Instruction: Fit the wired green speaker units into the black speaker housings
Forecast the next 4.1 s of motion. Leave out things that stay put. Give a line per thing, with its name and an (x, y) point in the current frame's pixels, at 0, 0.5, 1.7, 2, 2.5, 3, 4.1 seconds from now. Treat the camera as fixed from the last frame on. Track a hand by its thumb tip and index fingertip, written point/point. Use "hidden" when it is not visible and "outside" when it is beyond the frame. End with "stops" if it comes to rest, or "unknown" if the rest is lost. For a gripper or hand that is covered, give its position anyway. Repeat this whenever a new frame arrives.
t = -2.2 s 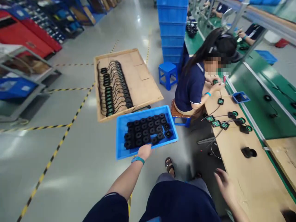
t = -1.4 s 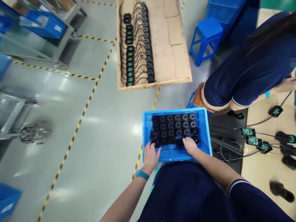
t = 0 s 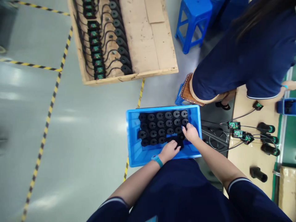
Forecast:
left hand: (178, 148)/(175, 148) (166, 148)/(167, 150) (168, 142)/(169, 142) (168, 145)/(169, 144) (167, 139)/(169, 136) (171, 134)/(172, 133) (171, 135)/(170, 134)
right hand: (183, 127)/(184, 128) (181, 125)/(180, 125) (178, 129)/(182, 130) (177, 134)/(179, 132) (178, 134)/(177, 134) (176, 124)/(177, 122) (182, 119)/(181, 117)

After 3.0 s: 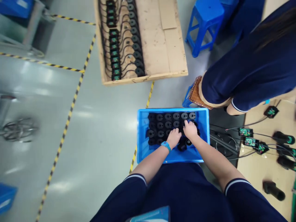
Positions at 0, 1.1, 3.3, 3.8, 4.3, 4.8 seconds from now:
right hand: (184, 126)/(185, 124) (190, 122)/(189, 119) unknown

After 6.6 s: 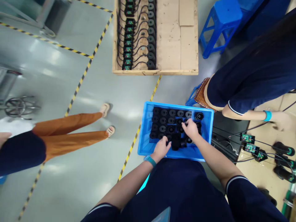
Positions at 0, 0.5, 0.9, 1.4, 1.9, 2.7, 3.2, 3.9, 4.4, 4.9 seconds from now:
left hand: (170, 143)/(170, 142) (168, 140)/(170, 141) (170, 140)/(170, 138) (171, 141)/(171, 139) (163, 140)/(157, 145) (292, 178)/(294, 175) (261, 158)/(254, 149) (157, 139)/(154, 136) (154, 137)/(157, 136) (157, 135)/(156, 134)
right hand: (182, 123)/(184, 122) (189, 118)/(190, 115) (188, 119)/(189, 117) (181, 117)/(182, 115) (178, 118)/(178, 117) (293, 165)/(284, 164) unknown

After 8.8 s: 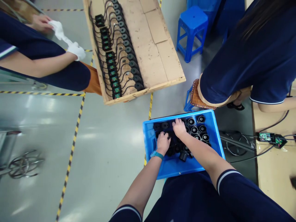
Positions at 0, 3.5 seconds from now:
stack of black round covers: (165, 134) (155, 160)
left hand: (170, 138)/(168, 137) (161, 156)/(159, 157)
right hand: (174, 126)/(174, 125) (166, 134)/(166, 129)

